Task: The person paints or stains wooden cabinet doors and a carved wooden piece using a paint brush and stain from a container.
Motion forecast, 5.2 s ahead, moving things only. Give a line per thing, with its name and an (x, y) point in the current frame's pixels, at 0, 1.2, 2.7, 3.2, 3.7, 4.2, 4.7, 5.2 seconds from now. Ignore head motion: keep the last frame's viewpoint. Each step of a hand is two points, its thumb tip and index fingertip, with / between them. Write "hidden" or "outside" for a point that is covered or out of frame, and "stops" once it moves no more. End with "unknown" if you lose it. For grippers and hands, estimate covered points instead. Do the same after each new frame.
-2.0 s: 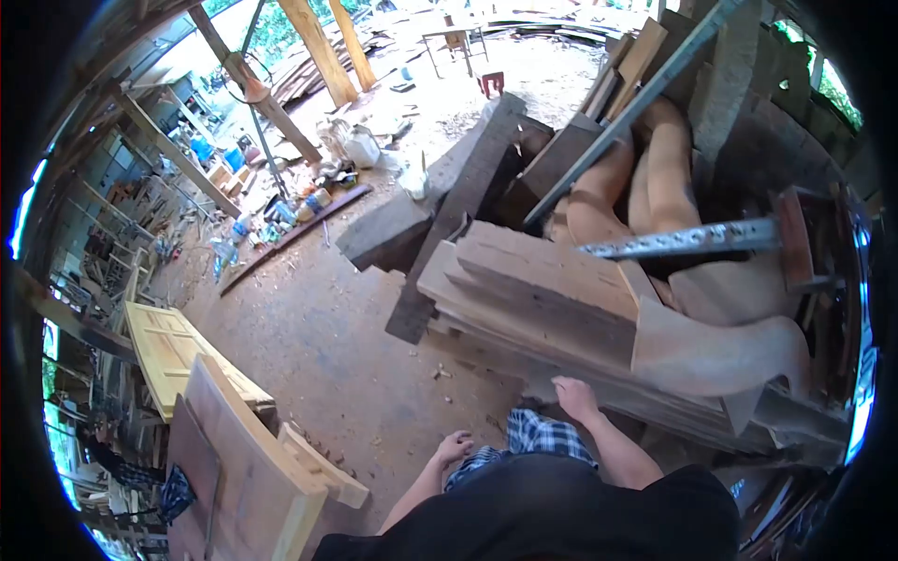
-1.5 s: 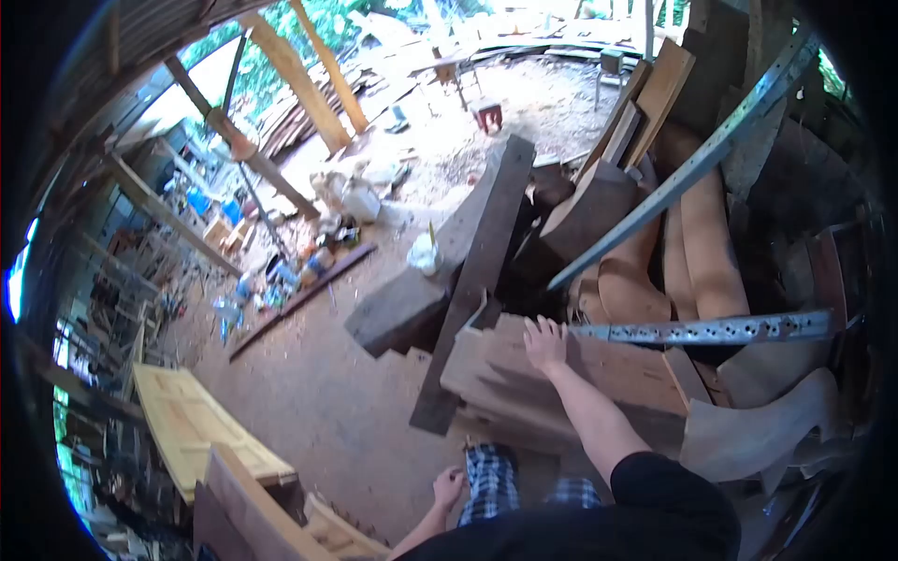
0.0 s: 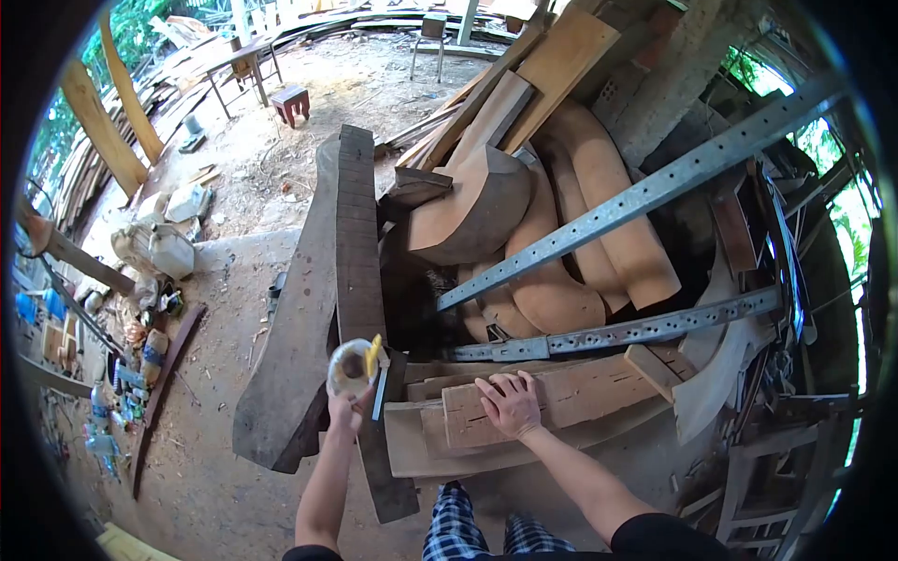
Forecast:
white plastic container: (352, 372) (670, 548) (781, 423) (788, 390) (790, 363) (799, 356) (809, 353) (810, 324)
yellow-handled paint brush: (372, 356) (696, 551) (793, 427) (800, 385) (806, 359) (813, 352) (826, 348) (816, 315)
left hand: (353, 388)/(345, 369) (652, 549)/(653, 521) (782, 416)/(771, 416) (789, 389)/(774, 387) (786, 357)/(776, 361) (794, 349)/(784, 357) (812, 345)/(803, 350) (813, 317)/(807, 321)
right hand: (486, 401)/(482, 382) (677, 540)/(677, 528) (783, 424)/(781, 419) (788, 387)/(788, 378) (795, 360)/(792, 355) (806, 356)/(802, 353) (823, 351)/(818, 346) (811, 341)/(807, 338)

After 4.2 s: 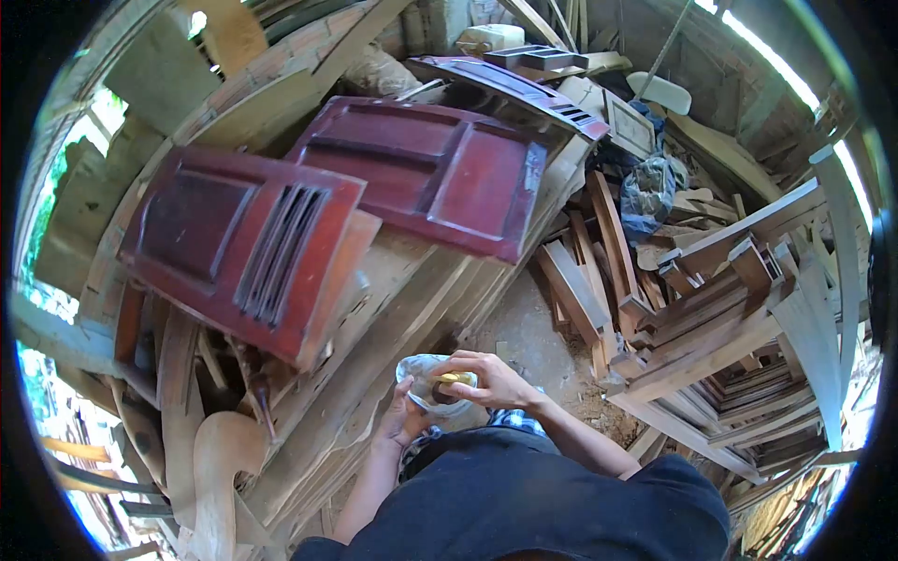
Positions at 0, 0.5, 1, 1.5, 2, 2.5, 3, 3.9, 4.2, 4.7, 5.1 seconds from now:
white plastic container: (435, 386) (573, 268) (549, 169) (488, 143) (431, 131) (381, 111) stops
yellow-handled paint brush: (452, 379) (623, 221) (549, 133) (464, 115) (433, 124) (389, 96) stops
glossy red louvered cabinet door: (512, 91) (512, 91) (512, 91) (521, 99) (518, 110) (513, 111) (515, 111) (508, 115) stops
left hand: (409, 376)/(436, 374) (556, 249)/(559, 261) (529, 155)/(541, 164) (466, 140)/(473, 150) (424, 133)/(414, 150) (390, 124)/(376, 144) (439, 115)/(424, 120) (495, 92)/(494, 98) (493, 95)/(490, 101) (495, 93)/(491, 99) (481, 86)/(475, 94)
right hand: (447, 390)/(439, 375) (629, 222)/(600, 221) (627, 165)/(611, 170) (601, 131)/(584, 139) (601, 132)/(611, 138) (599, 131)/(603, 136) (599, 130)/(611, 128) (567, 100)/(569, 105) (554, 90)/(554, 96) (552, 92)/(556, 109) (545, 91)/(550, 95)

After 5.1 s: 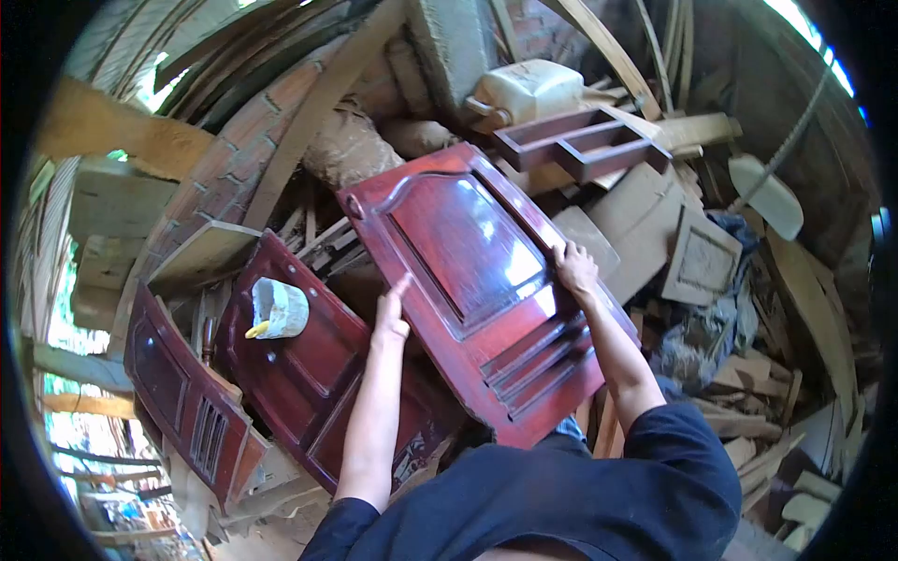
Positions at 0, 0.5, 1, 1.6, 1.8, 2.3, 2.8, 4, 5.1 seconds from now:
white plastic container: (279, 309) (279, 309) (279, 309) (279, 309) (279, 309) (279, 309) (279, 309) (279, 309) (377, 349)
yellow-handled paint brush: (258, 330) (258, 330) (258, 330) (258, 330) (258, 330) (258, 330) (258, 330) (258, 330) (381, 391)
glossy red louvered cabinet door: (484, 280) (482, 288) (500, 297) (502, 289) (497, 280) (526, 216) (526, 229) (509, 252) (509, 252)
left hand: (410, 275)/(412, 272) (402, 270)/(399, 269) (400, 280)/(405, 280) (403, 281)/(408, 281) (398, 279)/(404, 279) (425, 185)/(436, 183) (446, 179)/(453, 188) (377, 388)/(409, 360) (360, 379)/(360, 344)
right hand: (555, 247)/(568, 245) (578, 245)/(583, 251) (603, 237)/(596, 246) (591, 250)/(588, 256) (599, 252)/(593, 256) (640, 226)/(630, 232) (620, 265)/(612, 266) (381, 393)/(362, 371) (377, 433)/(335, 393)

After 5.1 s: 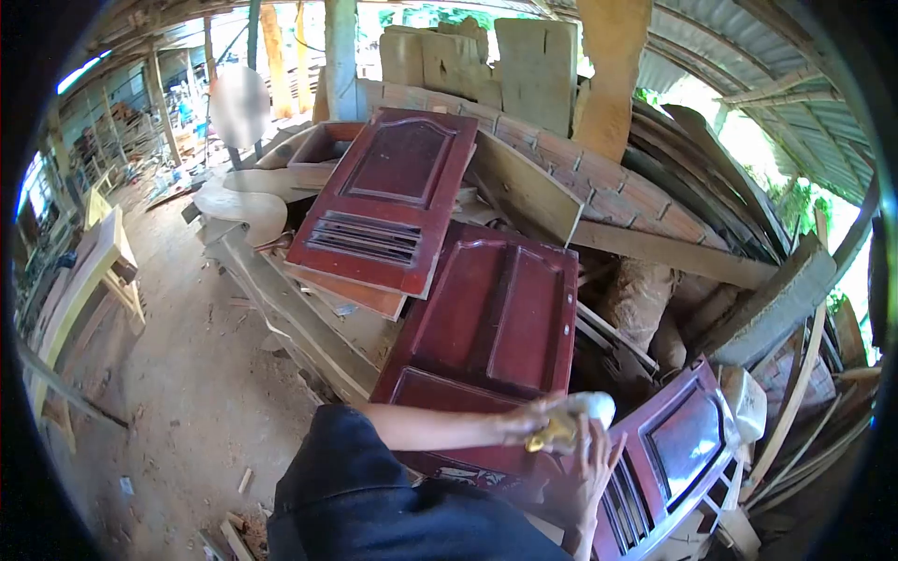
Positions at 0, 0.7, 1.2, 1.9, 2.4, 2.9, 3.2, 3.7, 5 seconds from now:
white plastic container: (578, 418) (570, 435) (557, 432) (584, 421) (577, 416) (572, 415) (560, 406) (550, 399) (575, 400)
yellow-handled paint brush: (547, 436) (549, 488) (591, 483) (603, 500) outside (706, 513) (677, 525) (647, 511) (661, 452)
left hand: (563, 419)/(582, 405) (555, 454)/(540, 402) (558, 440)/(549, 402) (582, 415)/(583, 405) (576, 406)/(576, 400) (571, 408)/(570, 403) (557, 398)/(557, 392) (544, 393)/(546, 384) (569, 391)/(571, 390)
right hand: (544, 459)/(585, 418) (546, 477)/(547, 459) (586, 495)/(593, 480) (612, 502)/(609, 497) outside (700, 510)/(701, 507) (675, 520)/(674, 523) (655, 507)/(652, 501) (660, 454)/(661, 447)

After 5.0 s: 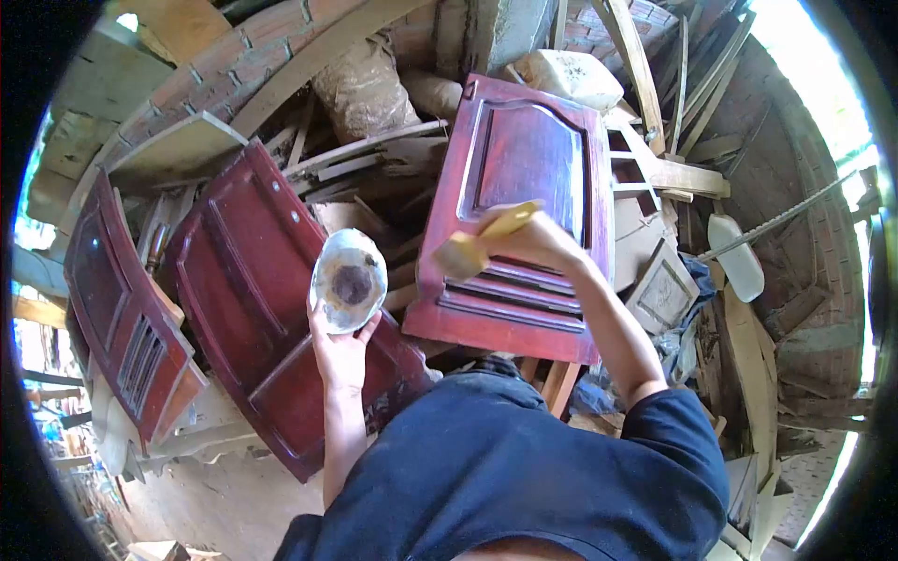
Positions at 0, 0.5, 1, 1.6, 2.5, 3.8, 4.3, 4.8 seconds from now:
white plastic container: (349, 280) (341, 289) (369, 246) (373, 248) (373, 243) stops
yellow-handled paint brush: (485, 240) (488, 92) (537, 73) (613, 113) (592, 110) (581, 130) (518, 119) (592, 164)
left hand: (313, 305)/(330, 283) (306, 312)/(320, 293) (336, 258)/(347, 246) (336, 251)/(349, 248) (334, 249)/(351, 241) (338, 248)/(358, 238) unknown
right hand: (485, 245)/(480, 234) (479, 98)/(477, 92) (531, 72)/(533, 76) (607, 106)/(608, 106) (583, 108)/(584, 110) (578, 133)/(574, 128) (519, 118)/(513, 113) (587, 162)/(588, 161)

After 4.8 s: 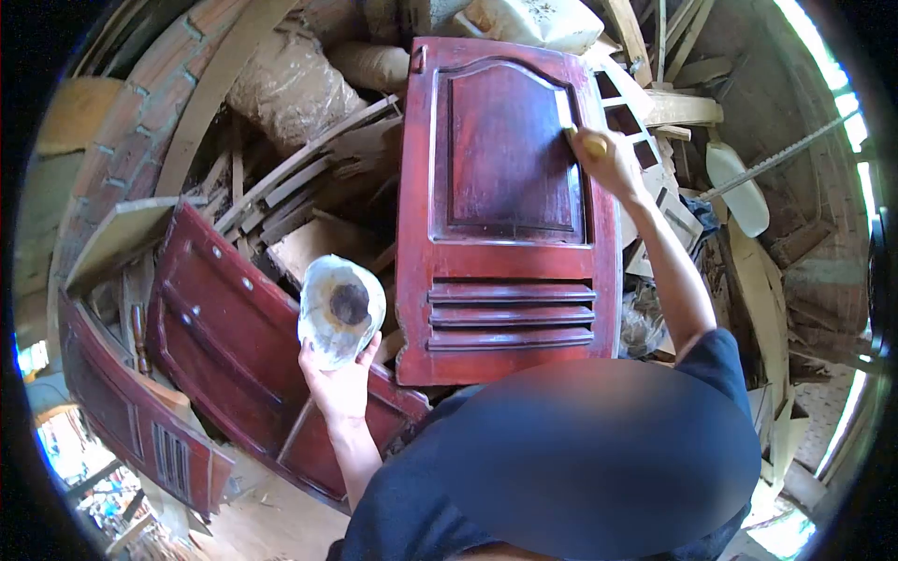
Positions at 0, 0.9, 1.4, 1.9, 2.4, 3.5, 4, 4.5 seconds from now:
white plastic container: (341, 310) (366, 368) (380, 376) (364, 386) (359, 410) (325, 419) (326, 396) (335, 340)
yellow-handled paint brush: (586, 143) (622, 240) (492, 319) (554, 360) (629, 376) (485, 398) (447, 129) (430, 48)
left hand: (300, 341)/(319, 308) (327, 403)/(340, 360) (334, 414)/(346, 363) (322, 424)/(335, 374) (317, 444)/(333, 398) (297, 452)/(315, 415) (295, 433)/(309, 391) (298, 375)/(317, 338)
right hand: (580, 140)/(582, 138) (617, 234)/(609, 230) (493, 321)/(479, 307) (543, 360)/(538, 349) (632, 372)/(624, 364) (490, 410)/(472, 388) (438, 136)/(434, 124) (424, 49)/(433, 50)

